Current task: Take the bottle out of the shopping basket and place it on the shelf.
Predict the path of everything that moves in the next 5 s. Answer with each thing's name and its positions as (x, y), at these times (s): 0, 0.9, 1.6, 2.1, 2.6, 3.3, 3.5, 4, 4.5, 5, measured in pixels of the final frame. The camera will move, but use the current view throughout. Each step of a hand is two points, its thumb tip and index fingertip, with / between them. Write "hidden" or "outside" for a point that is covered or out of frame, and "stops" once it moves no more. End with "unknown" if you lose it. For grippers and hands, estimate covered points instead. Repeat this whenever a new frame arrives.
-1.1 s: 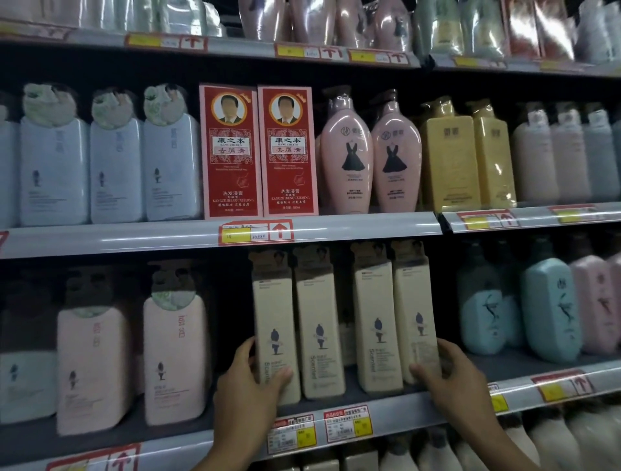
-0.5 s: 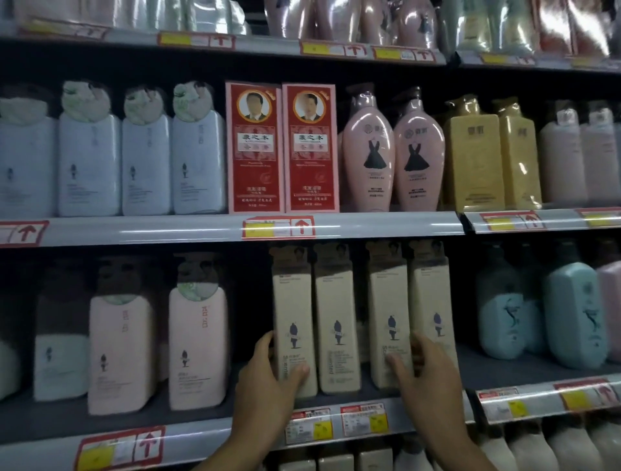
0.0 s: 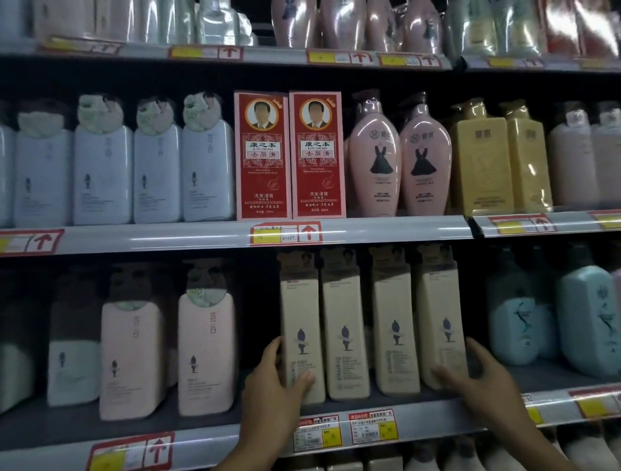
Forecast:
pale green pump bottle: (75, 348) (75, 348) (75, 348) (75, 348) (75, 348) (75, 348) (75, 348) (83, 341) (30, 359) (30, 357)
left hand: (313, 373)/(286, 329) (160, 355)/(137, 342) (134, 381)/(112, 352) (24, 372)/outside outside outside outside outside outside outside
right hand: (435, 374)/(458, 343) (218, 397)/(229, 365) (194, 386)/(233, 351) (20, 411)/(38, 389) outside outside (24, 367)/(75, 332) (56, 377)/(96, 357) outside/(42, 360) (5, 398)/(45, 363)

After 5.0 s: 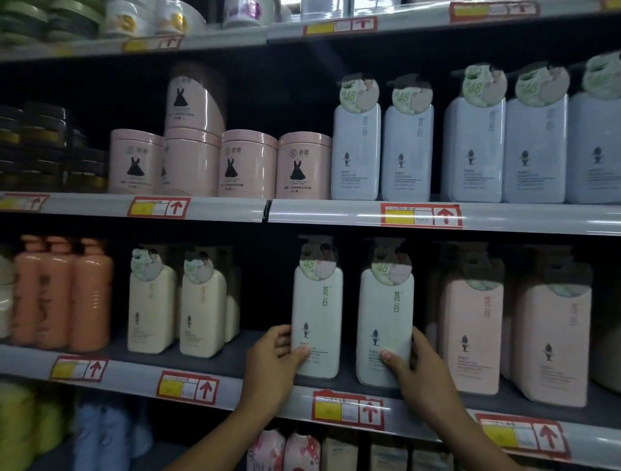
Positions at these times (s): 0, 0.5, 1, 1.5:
left hand: (306, 349)/(298, 328) (259, 331)/(247, 312) (150, 338)/(133, 314) (159, 334)/(137, 312)
right hand: (383, 354)/(394, 327) (358, 343)/(368, 333) (202, 334)/(223, 322) (205, 338)/(222, 328)

